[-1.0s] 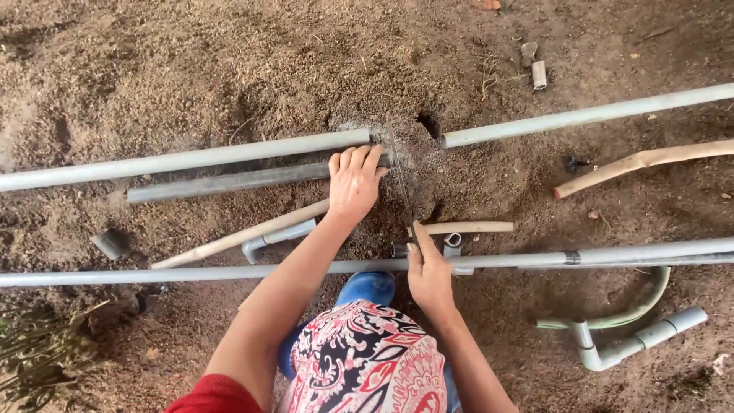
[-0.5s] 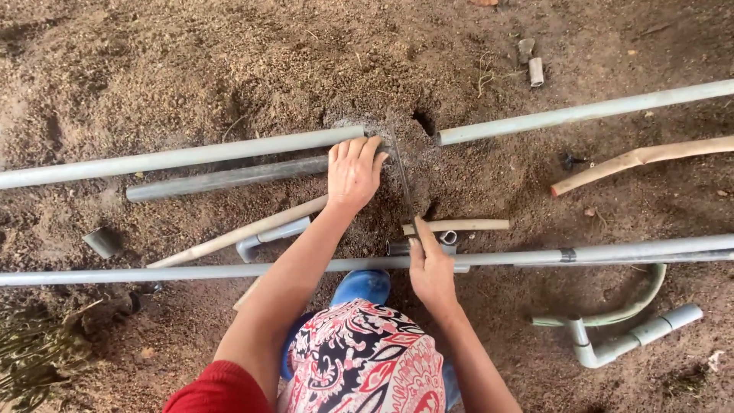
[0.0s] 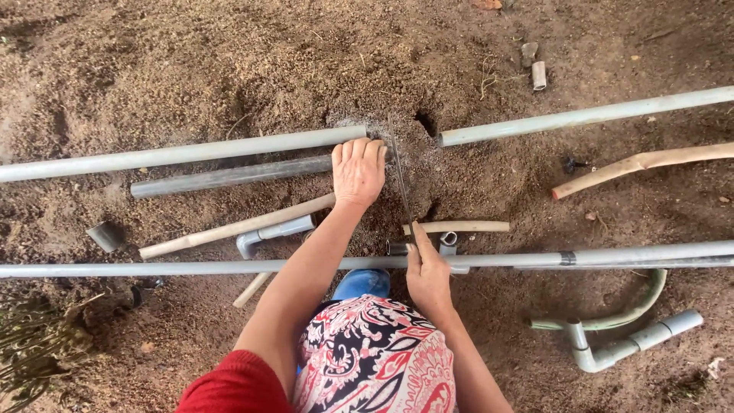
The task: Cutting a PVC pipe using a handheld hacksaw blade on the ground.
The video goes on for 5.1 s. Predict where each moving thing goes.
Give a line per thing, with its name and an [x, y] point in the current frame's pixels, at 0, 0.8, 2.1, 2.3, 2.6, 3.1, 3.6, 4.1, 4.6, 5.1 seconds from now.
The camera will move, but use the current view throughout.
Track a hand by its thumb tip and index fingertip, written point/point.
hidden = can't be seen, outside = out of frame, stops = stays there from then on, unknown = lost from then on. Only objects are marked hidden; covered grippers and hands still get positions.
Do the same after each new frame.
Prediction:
hacksaw blade: [403, 186] [402, 188] [399, 180] [400, 182] [400, 179] [400, 179] [399, 173] stops
right hand: [412, 245]/[414, 219] [411, 249]/[412, 223] [408, 242]/[409, 217] [408, 245]/[410, 221] [409, 241]/[409, 216] [409, 240]/[410, 215] [408, 234]/[408, 208] [411, 242]/[411, 216] [409, 229]/[411, 203] [407, 234]/[409, 209]

